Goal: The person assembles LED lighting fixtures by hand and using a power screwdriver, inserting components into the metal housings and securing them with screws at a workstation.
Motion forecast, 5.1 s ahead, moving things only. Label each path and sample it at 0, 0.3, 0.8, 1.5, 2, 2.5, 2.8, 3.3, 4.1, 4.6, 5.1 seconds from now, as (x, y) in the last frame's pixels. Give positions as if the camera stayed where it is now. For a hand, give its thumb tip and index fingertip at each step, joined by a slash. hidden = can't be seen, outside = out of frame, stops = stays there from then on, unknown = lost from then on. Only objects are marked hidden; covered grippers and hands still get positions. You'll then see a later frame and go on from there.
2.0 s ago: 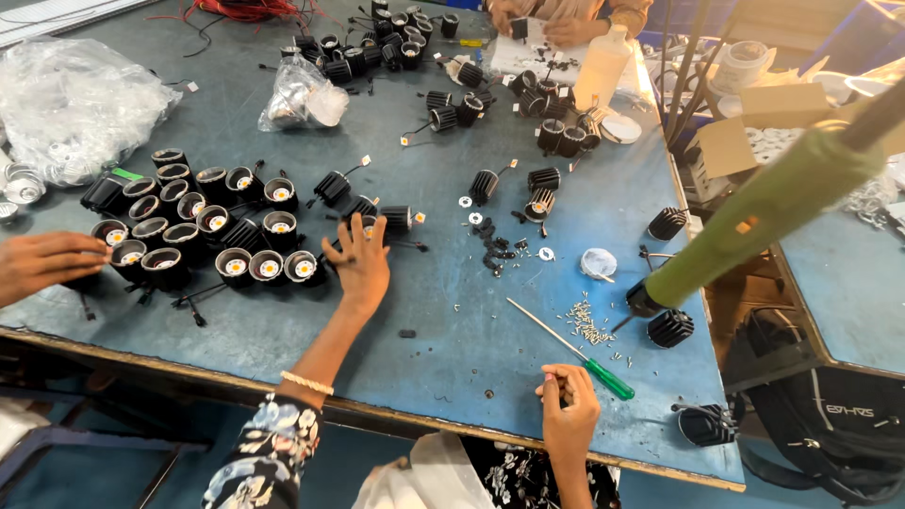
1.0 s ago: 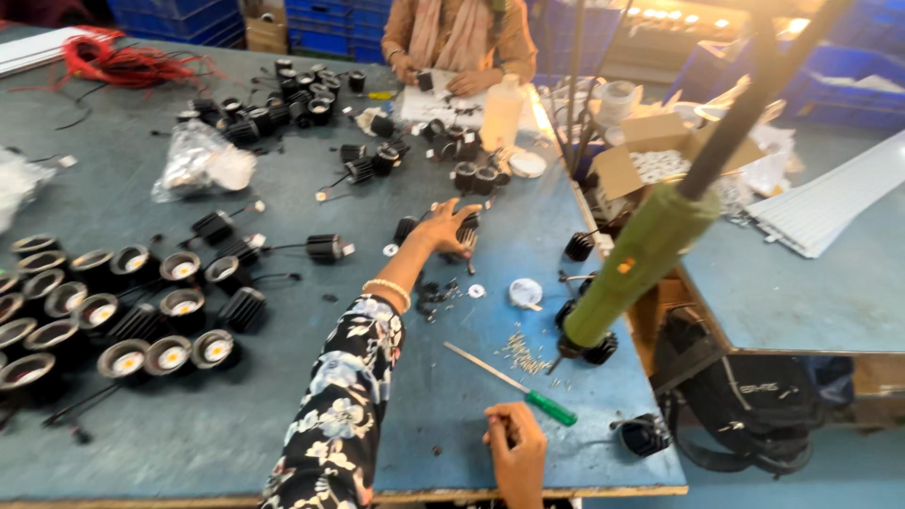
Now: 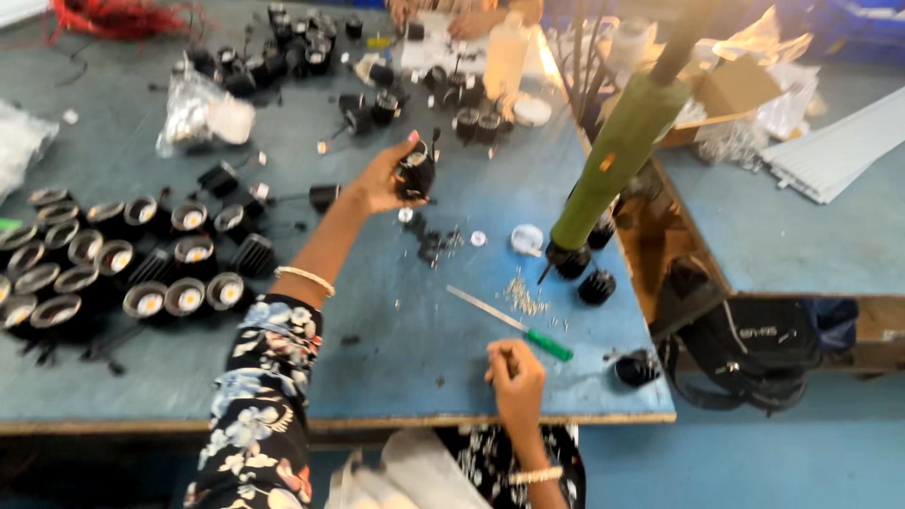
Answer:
black finned housing with wired LED chip: (403, 183) (403, 183) (403, 183) (403, 183) (403, 183) (403, 183) (401, 181) (424, 187) (408, 340) (404, 340) (411, 349)
black finned LED housing: (414, 178) (327, 245) (294, 278) stops
black finned LED housing: (414, 158) (348, 201) (261, 256) hidden hidden (278, 260) stops
left hand: (413, 133)/(427, 157) (332, 221)/(341, 227) (293, 252)/(287, 252) (263, 225)/(263, 226) (328, 185)/(325, 172) (344, 192)/(340, 179) (411, 184)/(394, 151) (430, 199)/(410, 162) (401, 338)/(399, 315) (402, 343)/(399, 321) (415, 353)/(412, 328)
right hand: (496, 352)/(491, 351) (494, 363)/(484, 362) (387, 467)/(388, 457) (413, 439)/(405, 438) (420, 430)/(410, 433) (418, 423)/(406, 427) (414, 418)/(404, 419) (410, 417)/(405, 413) (417, 367)/(406, 374) (413, 371)/(407, 375) (414, 391)/(413, 386)

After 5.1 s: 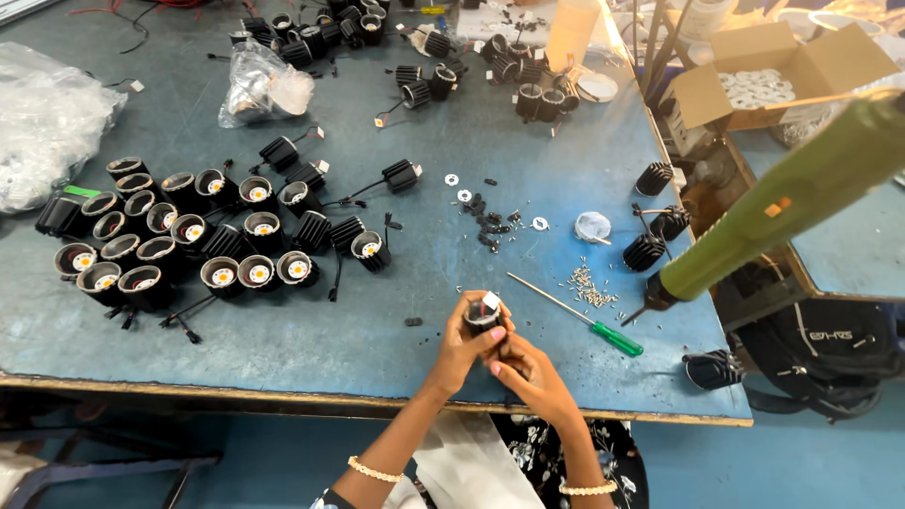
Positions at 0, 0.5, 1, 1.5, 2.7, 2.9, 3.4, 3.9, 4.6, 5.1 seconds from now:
black finned housing with wired LED chip: (482, 322) (524, 370) (530, 376) (518, 351) (528, 363) (524, 355) (525, 361) (525, 360) (523, 362) (513, 381)
left hand: (501, 329)/(495, 303) (546, 392)/(530, 332) (547, 412)/(544, 324) (528, 349)/(520, 322) (529, 358)/(533, 342) (524, 355)/(524, 348) (523, 353)/(520, 352) (511, 356)/(516, 351) (507, 350)/(505, 342) (494, 373)/(493, 371)
right hand: (494, 366)/(491, 361) (560, 380)/(561, 359) (554, 383)/(548, 360) (539, 332)/(533, 334) (543, 354)/(536, 338) (525, 380)/(538, 335) (507, 384)/(526, 342) (506, 381)/(523, 339) (506, 379)/(536, 348) (530, 402)/(532, 405)

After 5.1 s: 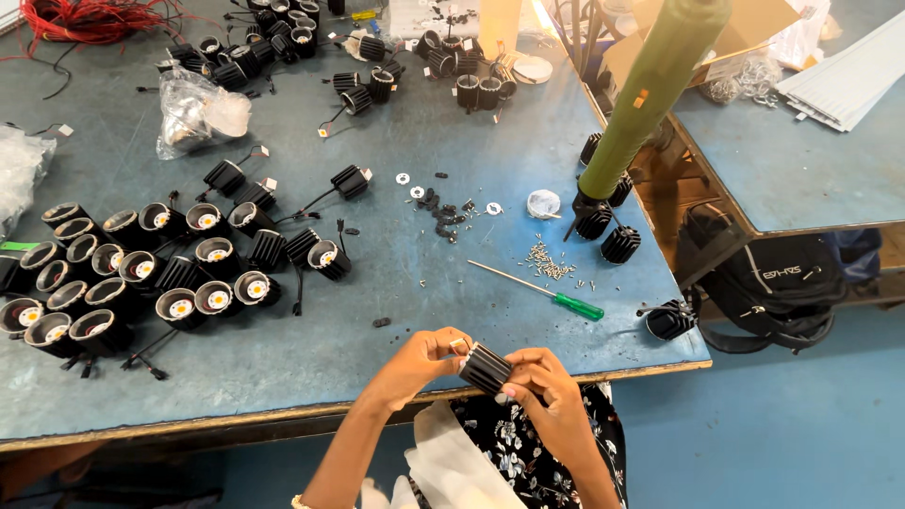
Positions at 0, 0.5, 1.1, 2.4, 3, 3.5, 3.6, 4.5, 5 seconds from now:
black finned housing with wired LED chip: (485, 369) (486, 365) (491, 371) (483, 336) stops
white plastic LED holder ring: (493, 208) (493, 208) (493, 208) (493, 208) (493, 208) (493, 208) (493, 208) (491, 205) (480, 232)
left hand: (468, 365)/(467, 363) (470, 350)/(474, 348) (474, 362)/(482, 362) (487, 324)/(484, 321) (478, 310)/(481, 295) (477, 303)/(479, 301) (476, 304)/(478, 302) (480, 311)/(479, 312) (478, 312)/(480, 312)
right hand: (505, 387)/(507, 390) (511, 388)/(504, 388) (509, 394)/(513, 395) (496, 320)/(497, 291) (498, 301)/(497, 306) (494, 311)/(496, 304) (497, 312)/(496, 306) (497, 215)/(501, 196) (480, 241)/(488, 228)

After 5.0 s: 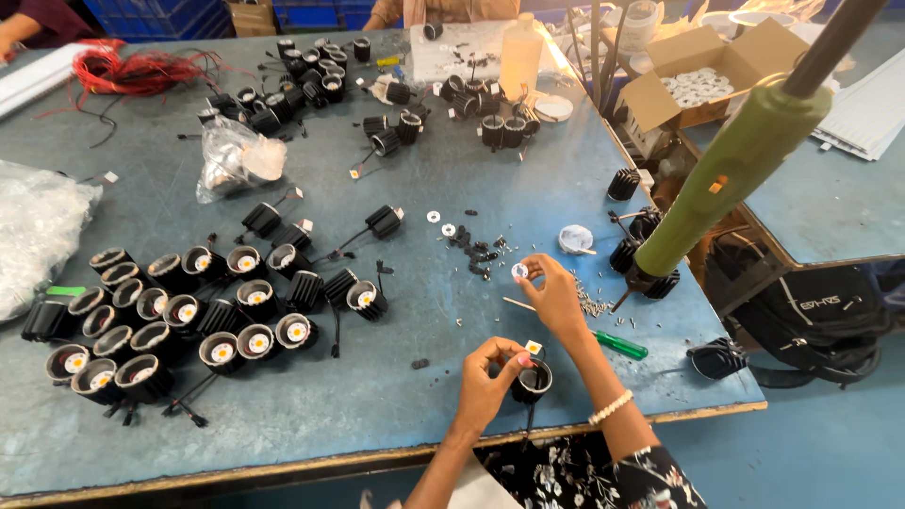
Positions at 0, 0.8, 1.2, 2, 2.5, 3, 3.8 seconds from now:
white plastic LED holder ring: (519, 271) (540, 217) stops
white plastic LED holder ring: (448, 229) (448, 229) (450, 231) (511, 282) (575, 335) (567, 364) (548, 355)
right hand: (518, 281)/(525, 267) (463, 231)/(467, 211) (447, 234)/(450, 230) (513, 280)/(507, 270) (573, 340)/(577, 330) (572, 365)/(566, 356) (551, 352)/(550, 348)

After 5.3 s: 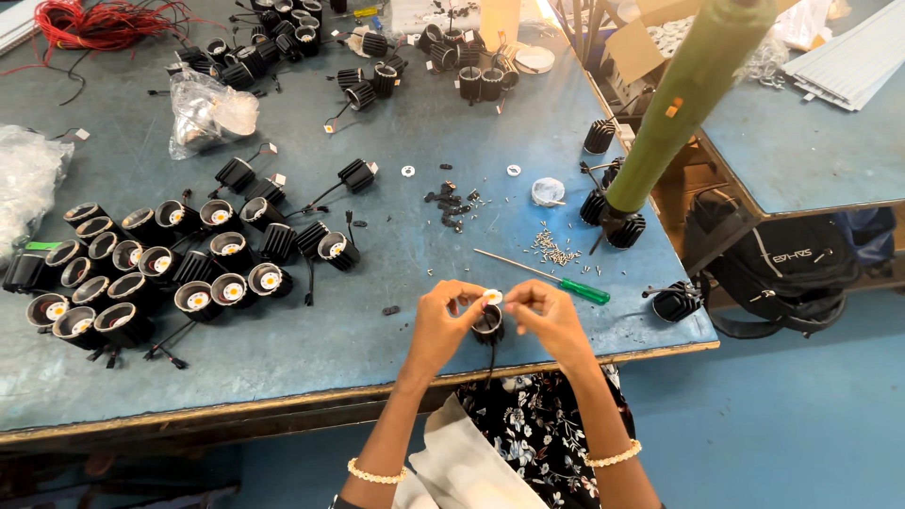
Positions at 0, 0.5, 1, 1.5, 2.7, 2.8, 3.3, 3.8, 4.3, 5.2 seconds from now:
black finned housing with wired LED chip: (486, 324) (491, 328) (490, 326) (489, 325) (488, 328) (488, 327) (489, 330) (493, 328) (512, 311) (516, 309)
right hand: (508, 305)/(508, 299) (496, 305)/(501, 294) (506, 303)/(503, 298) (505, 301)/(504, 304) (510, 317)/(503, 305) (509, 314)/(506, 296) (501, 306)/(495, 298) (481, 346)/(492, 298) (587, 246)/(586, 231) (578, 199)/(571, 191)

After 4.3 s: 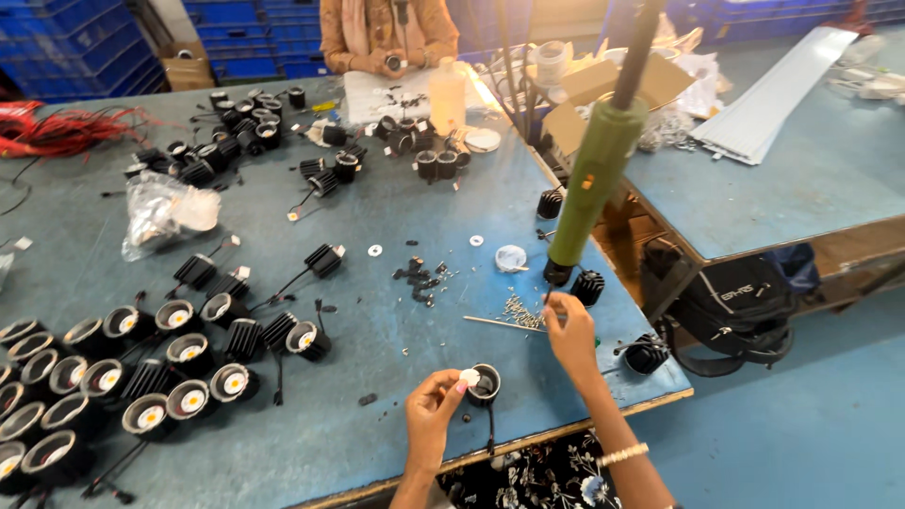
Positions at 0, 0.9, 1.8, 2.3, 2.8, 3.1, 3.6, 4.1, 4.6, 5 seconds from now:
small paste applicator stick: (518, 269) (521, 265) (530, 259) (526, 261) (524, 260) (522, 263) (525, 264) (529, 267) (521, 335) (497, 375)
right hand: (546, 310)/(543, 295) (532, 265)/(525, 258) (540, 256)/(538, 260) (536, 263)/(535, 261) (531, 256)/(528, 261) (530, 258)/(527, 264) (535, 255)/(532, 259) (544, 270)/(540, 271) (547, 338)/(538, 339) (521, 381)/(513, 373)

